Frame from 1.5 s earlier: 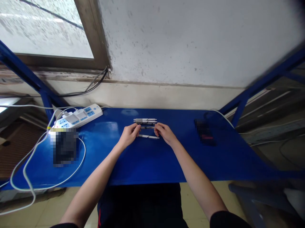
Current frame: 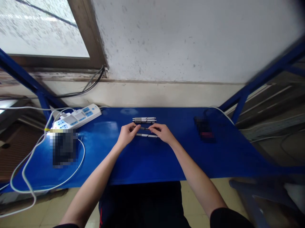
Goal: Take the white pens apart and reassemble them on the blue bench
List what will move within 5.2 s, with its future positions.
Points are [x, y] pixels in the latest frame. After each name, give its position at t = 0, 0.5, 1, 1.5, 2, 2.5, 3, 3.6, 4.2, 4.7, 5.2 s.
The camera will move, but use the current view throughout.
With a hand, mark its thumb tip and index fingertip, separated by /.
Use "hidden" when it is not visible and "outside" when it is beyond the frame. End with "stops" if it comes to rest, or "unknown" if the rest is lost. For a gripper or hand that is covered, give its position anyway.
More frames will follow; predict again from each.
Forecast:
dark pen with clear barrel: [144, 129] [144, 128] [141, 124] [133, 123] [135, 130] hidden hidden hidden [135, 128] [133, 128] [132, 121]
left hand: [141, 126]/[138, 131] [140, 125]/[139, 129] [133, 122]/[133, 122] [134, 124]/[133, 120] [139, 131]/[139, 129] [142, 136]/[142, 135] [140, 129]/[140, 126] [141, 129]/[142, 129] [137, 129]/[138, 129] [136, 129]/[136, 126] [130, 120]/[134, 122]
right hand: [150, 129]/[149, 130] [150, 131]/[148, 129] [153, 129]/[152, 128] [153, 128]/[151, 128] [153, 128]/[151, 128] [153, 128]/[151, 128] [152, 129]/[150, 128] [151, 130]/[148, 129] [157, 126]/[155, 126] [158, 124]/[157, 123] [162, 118]/[157, 118]

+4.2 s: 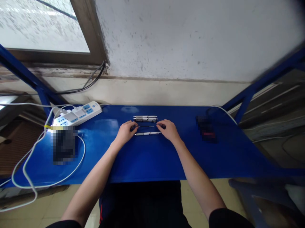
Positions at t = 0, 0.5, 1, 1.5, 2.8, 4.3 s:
dark pen with clear barrel: [135, 126] [134, 126] [133, 119] stops
left hand: [137, 127]/[139, 127] [137, 127]/[137, 125] [131, 118]/[135, 120] [136, 121]/[135, 119] [137, 123]/[133, 120] [133, 118]/[135, 120]
right hand: [158, 125]/[156, 125] [159, 123]/[158, 121] [163, 117]/[158, 117] [162, 118]/[159, 117] [160, 120]/[160, 119] [155, 125]/[152, 125]

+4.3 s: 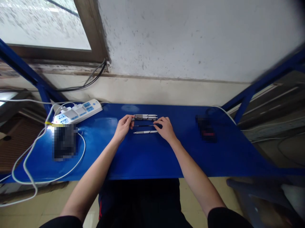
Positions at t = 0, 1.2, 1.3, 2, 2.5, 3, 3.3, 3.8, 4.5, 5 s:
dark pen with clear barrel: [135, 117] [137, 117] [137, 117] [137, 118] [140, 121] [143, 122] [143, 120] [144, 119] [145, 120] [144, 122]
thin pen refill: [145, 125] [149, 118] [148, 118] [148, 120] [150, 122] hidden hidden hidden hidden hidden
left hand: [133, 116]/[136, 118] [135, 118]/[134, 116] [135, 118]/[134, 117] [134, 119]/[135, 117] [138, 119]/[137, 126] [140, 123]/[139, 120] [138, 121]/[138, 118] [136, 119]/[137, 118] [138, 119]/[138, 122] [134, 116]/[134, 128]
right hand: [155, 124]/[152, 124] [159, 120]/[157, 121] [159, 120]/[157, 122] [161, 118]/[159, 121] [162, 117]/[163, 126] [156, 121]/[155, 121] [162, 122]/[165, 122] [162, 117]/[158, 120] [161, 118]/[158, 118] [158, 120]/[155, 124]

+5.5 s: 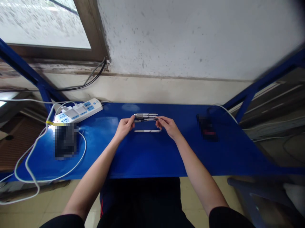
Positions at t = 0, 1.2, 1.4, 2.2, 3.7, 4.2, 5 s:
dark pen with clear barrel: [145, 120] [147, 118] [147, 118] [147, 119] [146, 125] [147, 128] [147, 128]
left hand: [135, 116]/[133, 128] [138, 118]/[139, 123] [140, 119]/[139, 121] [140, 120]/[139, 121] [140, 126]/[142, 126] [137, 123]/[139, 122] [136, 125]/[138, 124]
right hand: [159, 119]/[155, 119] [161, 117]/[158, 122] [161, 117]/[158, 122] [160, 118]/[158, 122] [155, 123]/[152, 124] [160, 121]/[157, 120] [158, 123]/[155, 121]

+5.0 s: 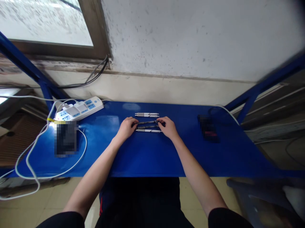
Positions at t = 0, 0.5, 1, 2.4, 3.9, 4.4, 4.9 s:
dark pen with grey grip: [147, 123] [148, 122] [148, 122] [148, 119] [146, 118] [139, 117] [139, 117]
left hand: [137, 124]/[139, 123] [137, 122]/[140, 121] [139, 123]/[141, 121] [140, 120]/[140, 119] [139, 118]/[139, 121] [135, 115]/[134, 116] [135, 116]/[136, 115]
right hand: [159, 122]/[156, 120] [158, 122]/[157, 124] [158, 121]/[157, 122] [160, 119]/[159, 118] [160, 119]/[159, 117] [166, 117]/[167, 116] [165, 117]/[165, 117]

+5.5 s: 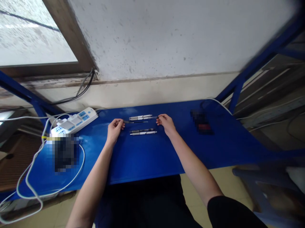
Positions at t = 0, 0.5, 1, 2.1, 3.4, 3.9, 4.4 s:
dark pen with grey grip: [128, 122] [126, 121] [126, 119] [122, 118] [126, 118] [127, 119] [129, 118]
clear pen barrel: [154, 118] [155, 117] [157, 114] [159, 112] hidden hidden [154, 115]
right hand: [158, 117]/[159, 117] [159, 117]/[160, 116] [161, 116]/[162, 116] [158, 116]/[159, 116] [148, 122]/[146, 120] [148, 122]/[148, 124] [148, 121]/[148, 123]

